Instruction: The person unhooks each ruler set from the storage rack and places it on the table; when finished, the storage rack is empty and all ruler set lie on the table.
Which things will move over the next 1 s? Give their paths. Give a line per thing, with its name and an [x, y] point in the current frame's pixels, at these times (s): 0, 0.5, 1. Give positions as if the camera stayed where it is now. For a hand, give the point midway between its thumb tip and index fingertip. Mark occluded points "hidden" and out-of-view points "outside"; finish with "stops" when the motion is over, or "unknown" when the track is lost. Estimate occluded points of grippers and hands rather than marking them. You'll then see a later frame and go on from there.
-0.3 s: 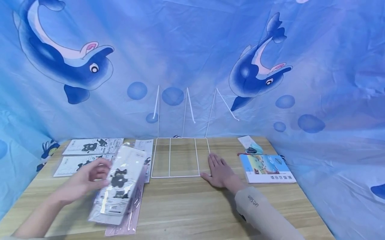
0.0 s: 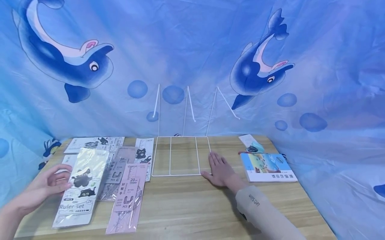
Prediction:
white ruler set packet with black cat print: [81, 187] [73, 201] [76, 203]
left hand: [67, 180] [61, 190] [63, 195]

